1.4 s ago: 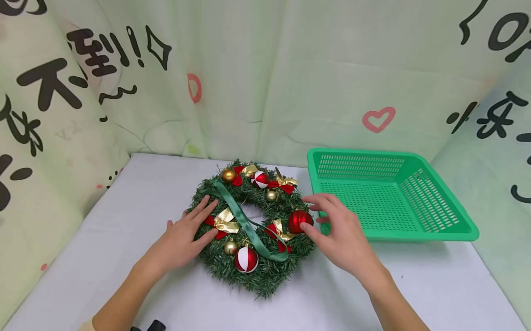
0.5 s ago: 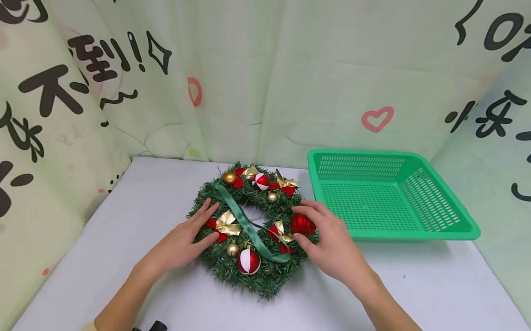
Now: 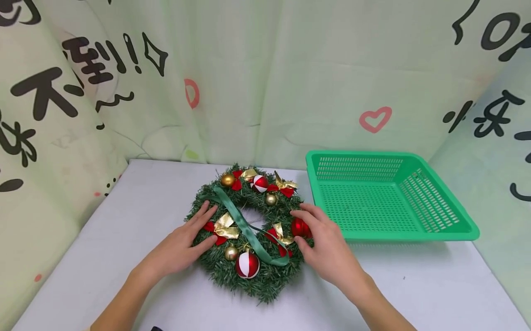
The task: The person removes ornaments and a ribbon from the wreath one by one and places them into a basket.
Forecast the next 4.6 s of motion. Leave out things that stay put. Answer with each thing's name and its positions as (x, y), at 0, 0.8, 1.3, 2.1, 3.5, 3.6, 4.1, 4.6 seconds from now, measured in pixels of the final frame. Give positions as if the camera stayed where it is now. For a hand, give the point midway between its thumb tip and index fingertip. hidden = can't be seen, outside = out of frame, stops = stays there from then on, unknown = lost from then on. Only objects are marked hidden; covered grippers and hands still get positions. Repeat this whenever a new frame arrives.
red ribbed ball ornament: (301, 227) (300, 227) (299, 225) (297, 224) (309, 212) (312, 211) (324, 205) (334, 201)
right hand: (299, 224) (300, 223) (300, 224) (299, 223) (313, 209) (316, 208) (329, 201) (338, 195)

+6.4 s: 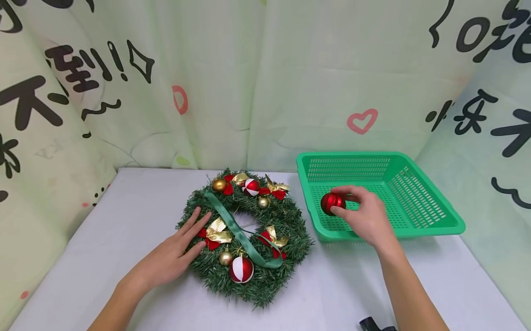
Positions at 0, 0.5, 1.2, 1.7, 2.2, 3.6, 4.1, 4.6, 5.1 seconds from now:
red ribbed ball ornament: (333, 204) (331, 210) (324, 212) stops
right hand: (338, 199) (334, 204) (333, 205) (332, 205) (333, 204) (331, 200) (326, 199) (321, 201) (306, 209)

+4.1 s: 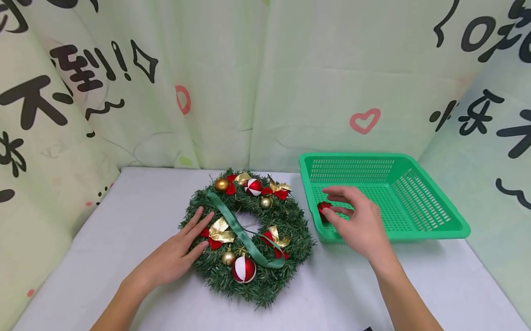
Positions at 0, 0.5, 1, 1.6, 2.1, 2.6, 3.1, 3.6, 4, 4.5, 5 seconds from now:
right hand: (329, 200) (324, 202) (309, 209) (293, 222) (283, 234) (268, 250) (257, 259) (254, 261) (252, 264) (250, 266) (249, 267)

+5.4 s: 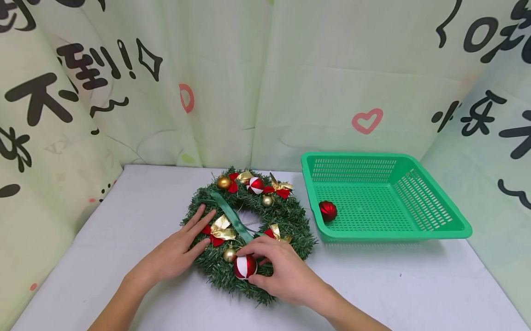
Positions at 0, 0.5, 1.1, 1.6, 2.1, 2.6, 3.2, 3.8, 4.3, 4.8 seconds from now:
large red and white ball ornament: (245, 267) (245, 265) (247, 260) (252, 252) (257, 245) (265, 236) (275, 226) (285, 217) (293, 211) (302, 205)
right hand: (250, 265) (251, 264) (252, 258) (257, 253) (263, 247) (271, 238) (281, 227) (290, 218) (298, 211) (307, 205)

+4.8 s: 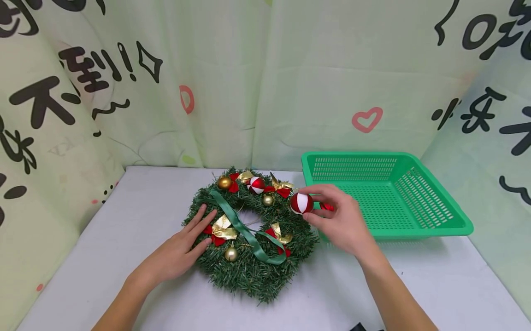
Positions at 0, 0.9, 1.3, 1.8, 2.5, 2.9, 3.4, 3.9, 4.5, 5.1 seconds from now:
large red and white ball ornament: (302, 203) (319, 193) (325, 191) (330, 190) (329, 192) (343, 204) stops
right hand: (308, 204) (324, 194) (330, 190) (335, 189) (335, 192) (334, 192) (334, 192) (334, 192) (334, 192) (329, 190)

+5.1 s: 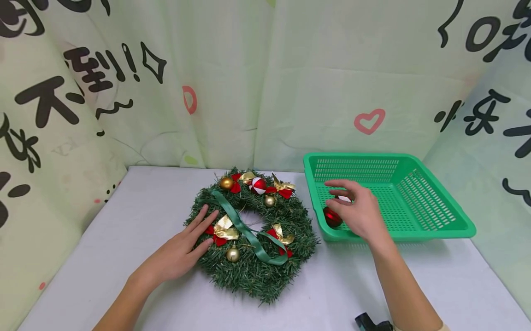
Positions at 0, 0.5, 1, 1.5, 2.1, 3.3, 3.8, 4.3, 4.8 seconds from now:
right hand: (331, 192) (315, 198) (292, 208) (268, 221) (249, 239) (239, 250) (237, 254) (238, 256) (239, 258)

